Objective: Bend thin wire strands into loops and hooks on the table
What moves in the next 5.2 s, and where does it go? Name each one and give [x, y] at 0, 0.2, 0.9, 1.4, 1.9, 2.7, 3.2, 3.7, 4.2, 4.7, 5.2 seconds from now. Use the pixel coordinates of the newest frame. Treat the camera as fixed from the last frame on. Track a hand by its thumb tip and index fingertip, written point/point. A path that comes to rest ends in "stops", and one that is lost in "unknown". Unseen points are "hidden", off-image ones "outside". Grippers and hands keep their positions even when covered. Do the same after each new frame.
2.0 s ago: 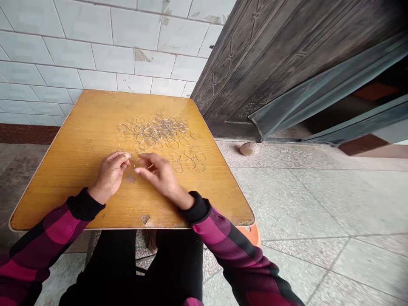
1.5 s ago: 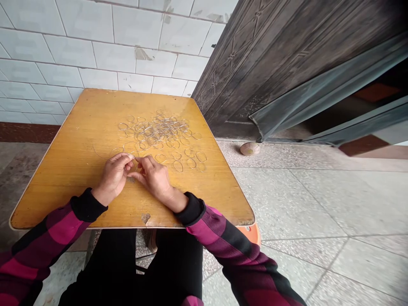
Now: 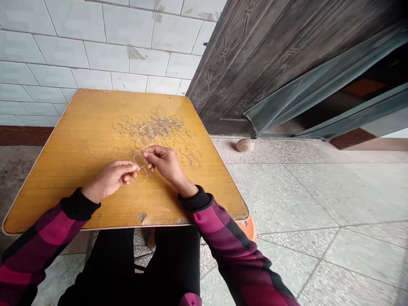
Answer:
thin wire bent into linked loops: [140, 166] [140, 166] [135, 162] [133, 163] [134, 164] [134, 160] [134, 163] [134, 164] [131, 164] stops
left hand: [138, 168]/[137, 172] [139, 167]/[136, 174] [131, 159]/[130, 162] [131, 160]/[131, 161] [132, 160]/[132, 162] [132, 159]/[131, 162] [132, 161]/[131, 163] [132, 159]/[130, 165] [129, 159]/[126, 165] stops
right hand: [142, 153]/[143, 156] [141, 155]/[142, 157] [139, 159]/[141, 161] [137, 162]/[137, 163] [136, 163]/[136, 163] [139, 163]/[137, 158] [138, 166]/[134, 162] [138, 165]/[134, 163] [130, 179]/[128, 162] [127, 176]/[125, 162] [126, 177]/[127, 163]

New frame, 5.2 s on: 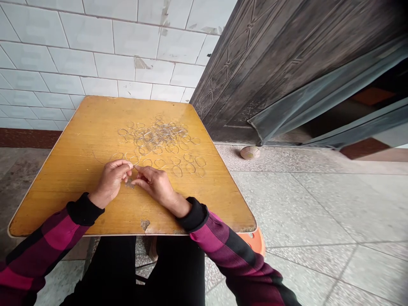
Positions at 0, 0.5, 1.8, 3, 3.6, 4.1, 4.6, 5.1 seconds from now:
thin wire bent into linked loops: [135, 170] [144, 171] [156, 173] [155, 172] [158, 172] [146, 178] [149, 169] [142, 170]
thin silver wire strand: hidden [99, 155] [99, 155] [116, 156] [123, 158] [145, 175] [141, 152] [139, 160]
left hand: [134, 166]/[131, 171] [141, 171]/[138, 178] [135, 172]/[133, 173] [113, 163]/[114, 166] [117, 160]/[122, 160] [136, 174]/[142, 172] [141, 168]/[141, 170] [138, 163]/[135, 161]
right hand: [131, 183]/[131, 169] [147, 159]/[146, 161] [163, 150]/[162, 148] [160, 153]/[157, 151] [157, 153]/[154, 155] [149, 175]/[144, 173] [149, 164]/[149, 160] [145, 167]/[140, 159]

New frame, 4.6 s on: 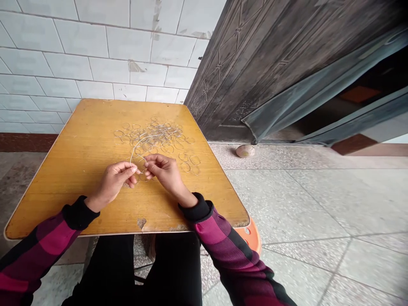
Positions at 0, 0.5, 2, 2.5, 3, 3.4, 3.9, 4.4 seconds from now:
thin silver wire strand: [135, 151] [134, 160] [135, 173] [135, 172] [138, 172] [149, 176] [140, 176] [132, 182]
left hand: [136, 167]/[136, 170] [133, 162]/[131, 161] [132, 168]/[135, 171] [132, 169]/[134, 174] [130, 165]/[133, 164] [138, 170]/[141, 171] [133, 165]/[132, 166] [132, 166]/[130, 167]
right hand: [143, 163]/[144, 160] [140, 167]/[135, 159] [139, 166]/[139, 171] [138, 166]/[137, 170] [145, 161]/[140, 158] [141, 167]/[136, 162] [139, 174]/[131, 169] [135, 179]/[127, 175]

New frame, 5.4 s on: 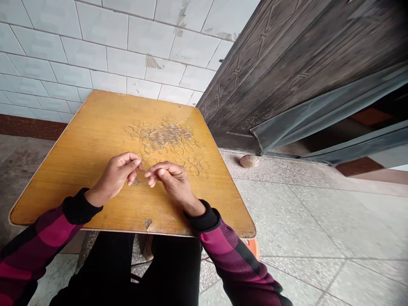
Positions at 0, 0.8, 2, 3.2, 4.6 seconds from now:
left hand: [143, 160]/[140, 168] [139, 171]/[143, 178] [142, 186]/[149, 191] [140, 162]/[141, 161] [147, 169]/[144, 175]
right hand: [158, 171]/[149, 173] [151, 177]/[142, 173] [146, 169]/[146, 173] [149, 162]/[147, 167] [151, 163]/[150, 167]

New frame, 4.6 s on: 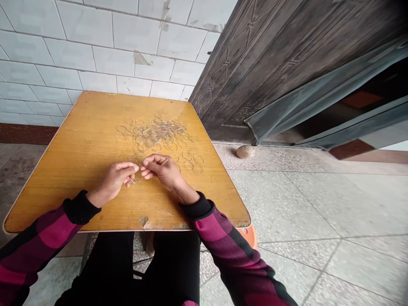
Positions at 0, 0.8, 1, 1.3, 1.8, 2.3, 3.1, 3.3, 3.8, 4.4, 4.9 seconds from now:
left hand: [139, 168]/[137, 174] [139, 168]/[136, 173] [138, 167]/[136, 172] [138, 165]/[138, 169] [140, 167]/[138, 170] [141, 167]/[142, 167] [141, 170]/[139, 175] [141, 175]/[141, 180] [142, 175]/[141, 179] [138, 166]/[136, 170] [135, 163]/[132, 167]
right hand: [142, 162]/[143, 166] [141, 161]/[141, 165] [140, 162]/[140, 165] [142, 161]/[142, 163] [140, 161]/[140, 163] [140, 160]/[139, 161] [140, 161]/[140, 158] [140, 165]/[137, 165] [143, 159]/[142, 163] [139, 163]/[139, 155] [128, 182]/[129, 161]

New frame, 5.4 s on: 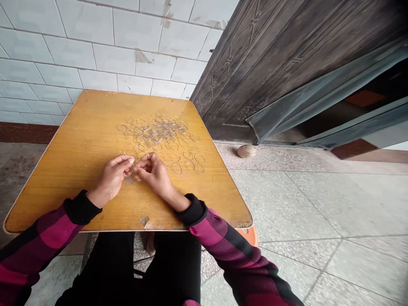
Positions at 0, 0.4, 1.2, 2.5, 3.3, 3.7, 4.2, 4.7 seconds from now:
thin silver wire strand: [132, 164] [135, 162] [135, 164] [127, 162] [130, 163] [137, 175] [139, 175] [140, 171]
left hand: [136, 161]/[133, 164] [134, 160]/[133, 160] [136, 160]/[135, 163] [131, 162]/[128, 166] [133, 165]/[131, 169] [139, 176]/[139, 180] [139, 175]/[138, 180] [139, 172]/[136, 178]

